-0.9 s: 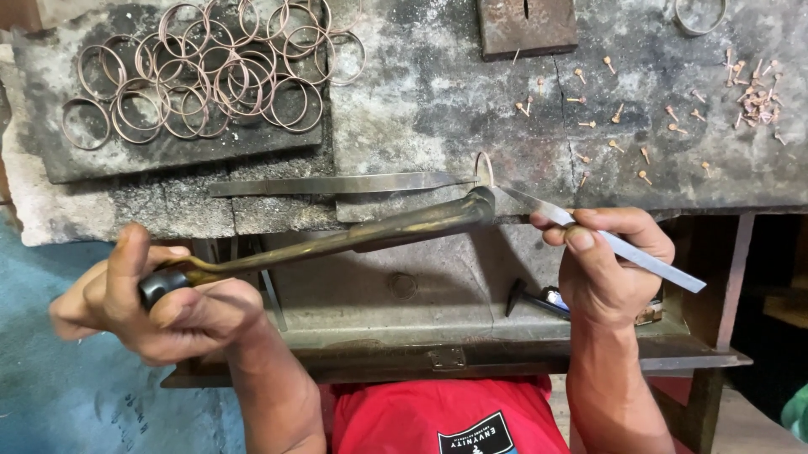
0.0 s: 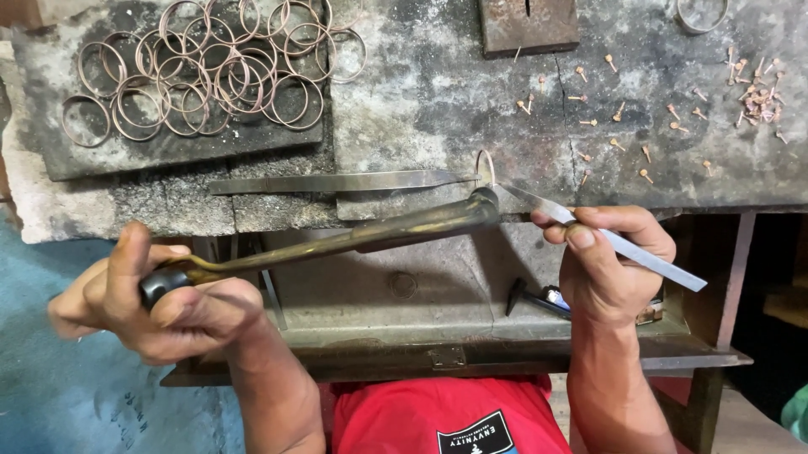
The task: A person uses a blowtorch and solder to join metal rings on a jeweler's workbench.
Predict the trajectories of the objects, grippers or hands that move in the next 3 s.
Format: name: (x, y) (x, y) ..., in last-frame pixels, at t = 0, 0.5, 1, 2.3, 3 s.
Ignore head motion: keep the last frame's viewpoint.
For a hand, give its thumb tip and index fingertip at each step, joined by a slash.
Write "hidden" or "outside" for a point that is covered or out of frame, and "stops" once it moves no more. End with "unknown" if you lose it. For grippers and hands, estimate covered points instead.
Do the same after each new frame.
brass blowtorch: (318, 246) (320, 244) (320, 244) (321, 242) (295, 224)
left hand: (169, 304)/(138, 229) (170, 301)/(140, 231) (171, 301)/(141, 228) (173, 301)/(142, 228) (148, 305)/(98, 241)

